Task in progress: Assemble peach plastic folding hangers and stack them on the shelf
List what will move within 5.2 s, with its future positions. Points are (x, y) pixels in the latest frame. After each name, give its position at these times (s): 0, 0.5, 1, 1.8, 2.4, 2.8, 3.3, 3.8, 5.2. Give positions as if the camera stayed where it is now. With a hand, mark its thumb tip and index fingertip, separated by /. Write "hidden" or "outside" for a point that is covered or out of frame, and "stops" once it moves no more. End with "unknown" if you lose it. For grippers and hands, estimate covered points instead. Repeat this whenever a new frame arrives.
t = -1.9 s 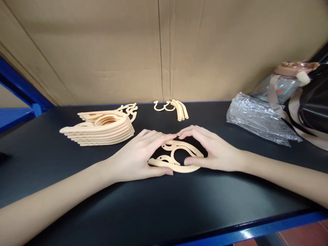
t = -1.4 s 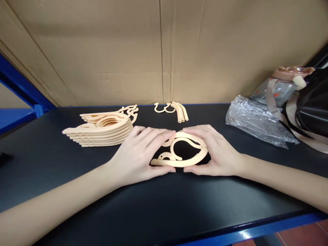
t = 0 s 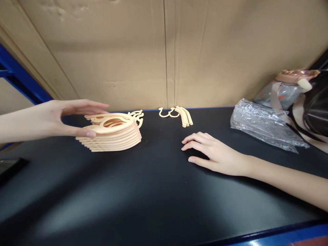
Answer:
left hand: (101, 130)/(105, 109) (104, 132)/(107, 112) (103, 133)/(108, 112) (103, 133)/(108, 113) (103, 134)/(109, 113) (109, 135)/(110, 113) (103, 137)/(111, 111) (120, 135)/(120, 113) (120, 134)/(123, 111)

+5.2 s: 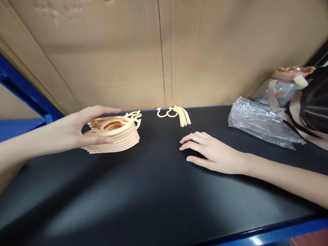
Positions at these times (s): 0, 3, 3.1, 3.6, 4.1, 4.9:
pair of notched peach hanger arms: (133, 114) (134, 95) (147, 98) (183, 151) (189, 146) (185, 153)
left hand: (117, 136)/(120, 113) (163, 174)/(175, 158) (163, 175)/(175, 158) (160, 166)/(173, 158) (169, 169)/(179, 167) (180, 170)/(185, 167)
right hand: (189, 160)/(182, 153) (149, 91)/(147, 96) (159, 93)/(158, 99) (199, 148)/(196, 150) (195, 142)/(189, 135) (194, 158)/(193, 160)

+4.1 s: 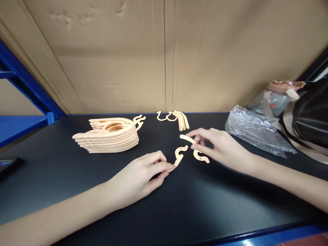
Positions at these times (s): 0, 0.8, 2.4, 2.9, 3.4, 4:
pair of notched peach hanger arms: (187, 150) (182, 156) (181, 152) stops
left hand: (167, 171)/(176, 170) (177, 173)/(182, 170) (175, 173)/(186, 169) stops
right hand: (192, 146)/(187, 140) (191, 162)/(189, 164) unknown

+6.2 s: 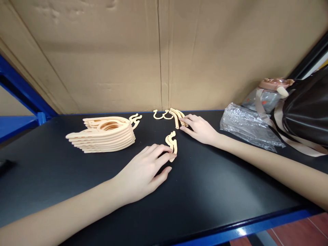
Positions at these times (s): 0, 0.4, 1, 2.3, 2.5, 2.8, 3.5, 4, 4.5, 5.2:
pair of notched peach hanger arms: (172, 145) (172, 145) (172, 144) (168, 143) (168, 142) (168, 143) (171, 145) (174, 148) (174, 149) (179, 160)
pair of curved peach hanger bars: (181, 115) (182, 116) (182, 116) (188, 116) (192, 118) (195, 119) (190, 118) (191, 115) (172, 139) (173, 142)
left hand: (169, 167)/(176, 162) (169, 166)/(176, 161) (169, 167)/(177, 161) (165, 157)/(168, 157) (162, 153)/(167, 152) (161, 153)/(170, 147) (159, 154)/(171, 150) (156, 155)/(173, 151) (164, 156)/(171, 146) (165, 155)/(171, 154)
right hand: (181, 127)/(180, 120) (183, 125)/(182, 122) (180, 128)/(179, 122) (191, 122)/(192, 119) (195, 125)/(196, 118) (197, 120)/(198, 111) (192, 122)/(196, 123) (196, 119)/(199, 121) (180, 141)/(180, 142) (178, 141)/(177, 143)

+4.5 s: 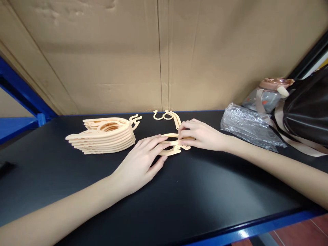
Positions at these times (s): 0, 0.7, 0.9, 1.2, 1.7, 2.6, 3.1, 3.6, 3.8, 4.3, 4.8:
pair of notched peach hanger arms: (175, 150) (180, 161) (180, 161) (180, 161) (180, 161) (180, 161) (180, 161) (180, 161) (180, 159) (179, 158) (177, 155)
left hand: (165, 157)/(172, 147) (166, 157)/(172, 155) (162, 151)/(167, 150) (161, 149)/(165, 150) (157, 149)/(162, 150) (158, 148)/(163, 140) (159, 147)/(162, 139) (172, 167)/(172, 164) (170, 163)/(170, 165) (169, 163)/(170, 164) (167, 159)/(167, 161)
right hand: (181, 142)/(181, 143) (178, 142)/(178, 144) (179, 139)/(178, 143) (179, 140)/(179, 145) (179, 146)/(178, 144) (179, 144)/(175, 139) (178, 141)/(175, 140) (180, 135)/(178, 140) (180, 135)/(179, 141) (180, 136)/(179, 142) (181, 135)/(178, 137)

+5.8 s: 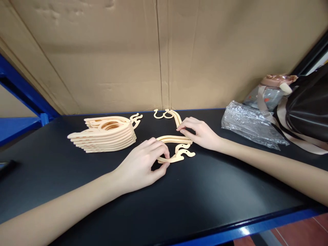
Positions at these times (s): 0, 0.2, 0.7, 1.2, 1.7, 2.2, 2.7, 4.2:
peach plastic hanger hook: (158, 114) (158, 114) (158, 114) (145, 118) (144, 114) (155, 101) (167, 142) (174, 123)
left hand: (167, 161)/(167, 162) (167, 162)/(168, 161) (166, 161)/(169, 159) (165, 161)/(168, 160) (165, 160)/(169, 160) (165, 155)/(165, 150) (168, 154)/(161, 144) (160, 142)/(161, 127)
right hand: (181, 131)/(177, 132) (177, 130)/(175, 130) (160, 120)/(161, 119) (148, 124)/(150, 122) (147, 113)/(148, 115) (163, 93)/(161, 98) (173, 138)/(173, 134) (180, 149)/(175, 148)

